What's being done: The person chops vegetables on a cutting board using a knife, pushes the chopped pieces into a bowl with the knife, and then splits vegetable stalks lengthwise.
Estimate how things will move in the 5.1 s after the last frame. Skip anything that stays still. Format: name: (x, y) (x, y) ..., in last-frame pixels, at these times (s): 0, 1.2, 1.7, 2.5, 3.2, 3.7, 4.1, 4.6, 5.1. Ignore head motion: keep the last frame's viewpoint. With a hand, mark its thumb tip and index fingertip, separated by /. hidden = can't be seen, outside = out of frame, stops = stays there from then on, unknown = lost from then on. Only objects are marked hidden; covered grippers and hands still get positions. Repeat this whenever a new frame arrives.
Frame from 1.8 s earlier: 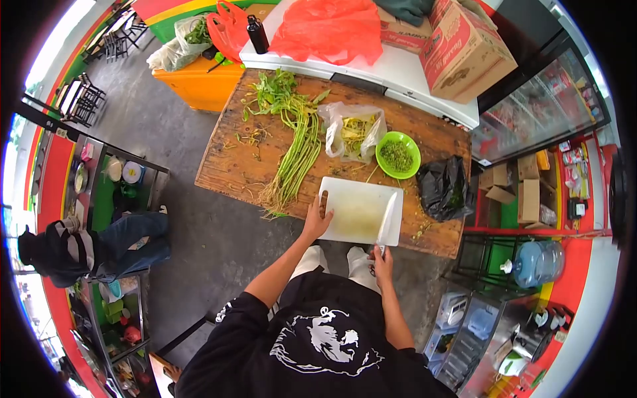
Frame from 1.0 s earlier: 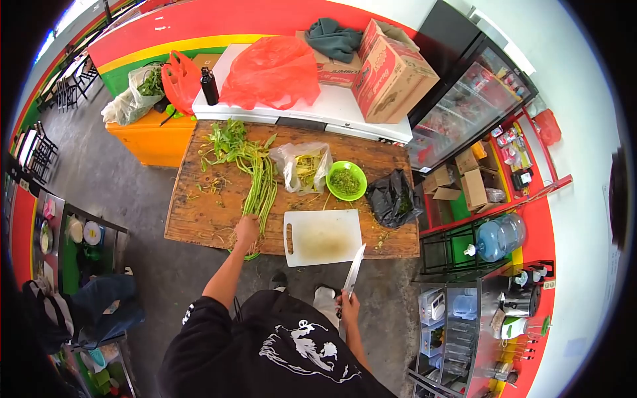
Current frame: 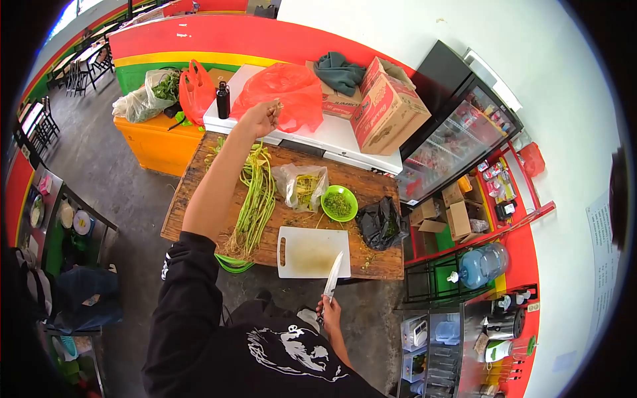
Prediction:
kitchen knife: (330, 281) (269, 224) (276, 206) (347, 155) (356, 201) (339, 219) (336, 232) (323, 275) (321, 274)
single long green vegetable stalk: (267, 139) (252, 152) (264, 187) (299, 159) (299, 194) (267, 227) (265, 242) (259, 245) (256, 248)
left hand: (277, 96)/(278, 99) (241, 125)/(252, 117) (231, 212)/(236, 193) (261, 227)/(255, 210) (255, 186)/(246, 166) (255, 216)/(253, 219) (249, 235)/(244, 239) (255, 242)/(251, 250) (255, 242)/(250, 249)
right hand: (325, 294)/(321, 295) (263, 240)/(267, 234) (269, 218)/(269, 225) (333, 177)/(334, 183) (339, 229)/(343, 234) (341, 244)/(343, 246) (335, 247)/(337, 254) (321, 288)/(323, 291) (322, 290)/(324, 287)

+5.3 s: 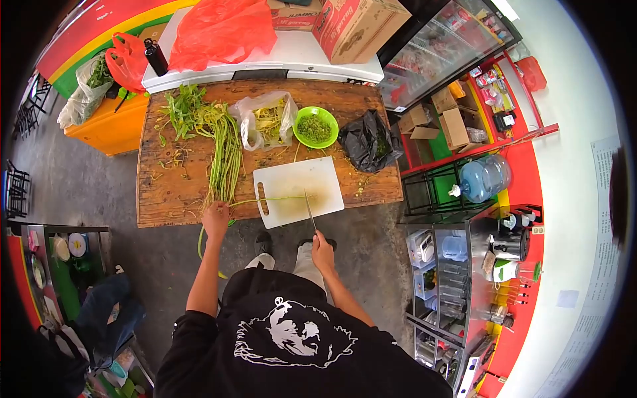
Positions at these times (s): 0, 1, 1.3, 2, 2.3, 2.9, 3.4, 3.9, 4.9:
kitchen knife: (312, 216) (309, 187) (322, 204) (310, 170) (287, 128) (322, 215) (310, 203) stops
single long green vegetable stalk: (229, 205) (242, 198) (240, 198) (236, 203) (233, 205) (231, 206) (241, 202) stops
left hand: (229, 201)/(224, 203) (292, 192)/(293, 190) (293, 192)/(292, 191) (291, 191)/(291, 188) (291, 191)/(290, 188) (289, 191)/(290, 187) (289, 196)/(298, 187) (288, 196)/(298, 186) (295, 192)/(296, 187)
right hand: (315, 234)/(317, 228) (315, 202)/(316, 200) (319, 222)/(320, 222) (309, 187)/(311, 187) (283, 147)/(287, 146) (325, 236)/(327, 228) (316, 222)/(317, 213) stops

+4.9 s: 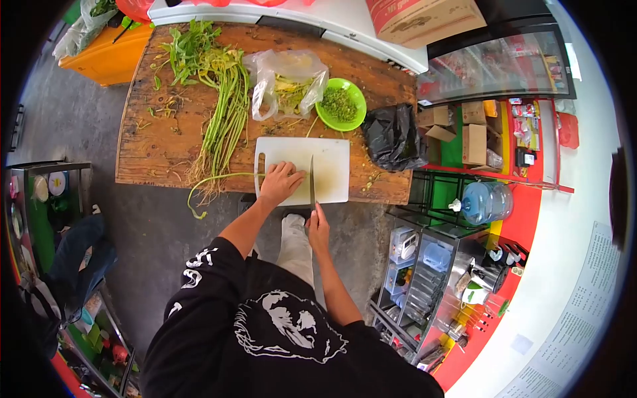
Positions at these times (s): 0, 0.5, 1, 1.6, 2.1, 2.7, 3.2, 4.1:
kitchen knife: (313, 186) (331, 205) (397, 255) (409, 295) (406, 297) (405, 292) (407, 280) (411, 272)
single long green vegetable stalk: (232, 175) (232, 191) (290, 285) (363, 321) (352, 326) (352, 328) (350, 316) (346, 309)
left hand: (301, 176)/(304, 171) (307, 184)/(308, 184) (371, 265)/(379, 262) (393, 304)/(399, 298) (392, 302)/(397, 298) (397, 302)/(402, 295) (394, 290)/(395, 283) (394, 281)/(393, 275)
right hand: (313, 209)/(315, 200) (333, 223)/(333, 210) (380, 299)/(381, 270) (387, 332)/(396, 308) (388, 331)/(395, 309) (385, 325)/(397, 306) (386, 317)/(397, 298) (389, 310)/(399, 289)

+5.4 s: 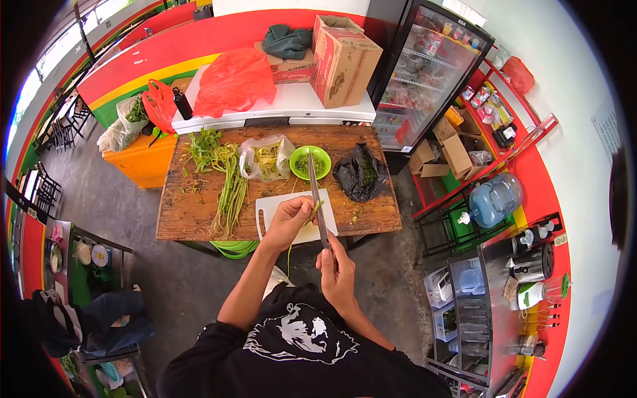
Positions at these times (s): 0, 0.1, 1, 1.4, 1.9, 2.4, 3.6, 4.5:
kitchen knife: (318, 207) (319, 207) (320, 202) (309, 207) (304, 209) (307, 208) (303, 217) hidden
single long green vegetable stalk: (292, 243) (295, 243) (291, 235) (286, 237) (278, 242) (286, 234) (276, 236) (293, 227)
left hand: (309, 204)/(314, 209) (310, 205)/(315, 210) (312, 206)/(316, 209) (302, 207)/(305, 209) (297, 214)/(299, 220) (298, 213)/(301, 218) (294, 228)/(296, 227) (308, 218)/(311, 222)
right hand: (325, 248)/(326, 228) (326, 248)/(327, 228) (325, 246)/(326, 225) (317, 248)/(318, 228) (312, 252)/(312, 231) (313, 253)/(314, 233) (310, 261)/(309, 240) unknown

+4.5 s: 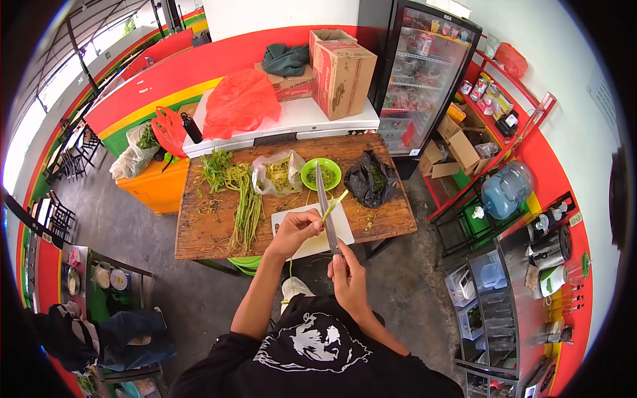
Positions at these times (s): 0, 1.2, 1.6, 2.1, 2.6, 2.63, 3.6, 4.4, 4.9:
kitchen knife: hidden (336, 204) (340, 203) (345, 197) (339, 192) (339, 192) (333, 206) (312, 208) (313, 210)
single long green vegetable stalk: (308, 232) (318, 227) (320, 226) (328, 219) (321, 212) (321, 212) (324, 216) (305, 217) (307, 222)
left hand: (321, 222)/(324, 226) (330, 215)/(328, 220) (333, 210)/(334, 215) (337, 206)/(337, 213) (330, 193)/(332, 202) (330, 193)/(332, 201) (327, 207)/(331, 210) (308, 209)/(310, 216) (310, 216)/(312, 219)

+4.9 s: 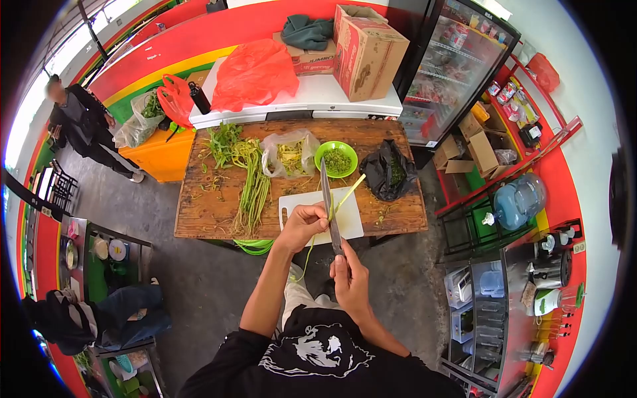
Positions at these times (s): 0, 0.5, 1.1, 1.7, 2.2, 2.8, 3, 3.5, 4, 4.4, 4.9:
kitchen knife: (330, 212) (332, 208) (344, 198) (341, 194) (340, 193) (352, 191) (348, 193) (342, 199) (336, 202) stops
single long green vegetable stalk: (322, 225) (325, 222) (333, 215) (332, 204) (332, 203) (343, 202) (342, 202) (338, 204) (331, 203) stops
left hand: (327, 219)/(328, 221) (329, 218)/(329, 220) (337, 210)/(336, 217) (334, 203)/(333, 209) (333, 200)/(335, 205) (342, 202)/(344, 206) (340, 201)/(341, 208) (334, 204)/(336, 208) (328, 204)/(331, 207) (327, 208)/(325, 212) (326, 209)/(325, 211)
right hand: (338, 255)/(339, 236) (338, 252)/(340, 232) (347, 242)/(349, 223) (346, 239)/(346, 220) (346, 238)/(346, 218) (355, 237)/(356, 219) (352, 239)/(354, 219) (344, 245)/(347, 225) (337, 248)/(341, 228) stops

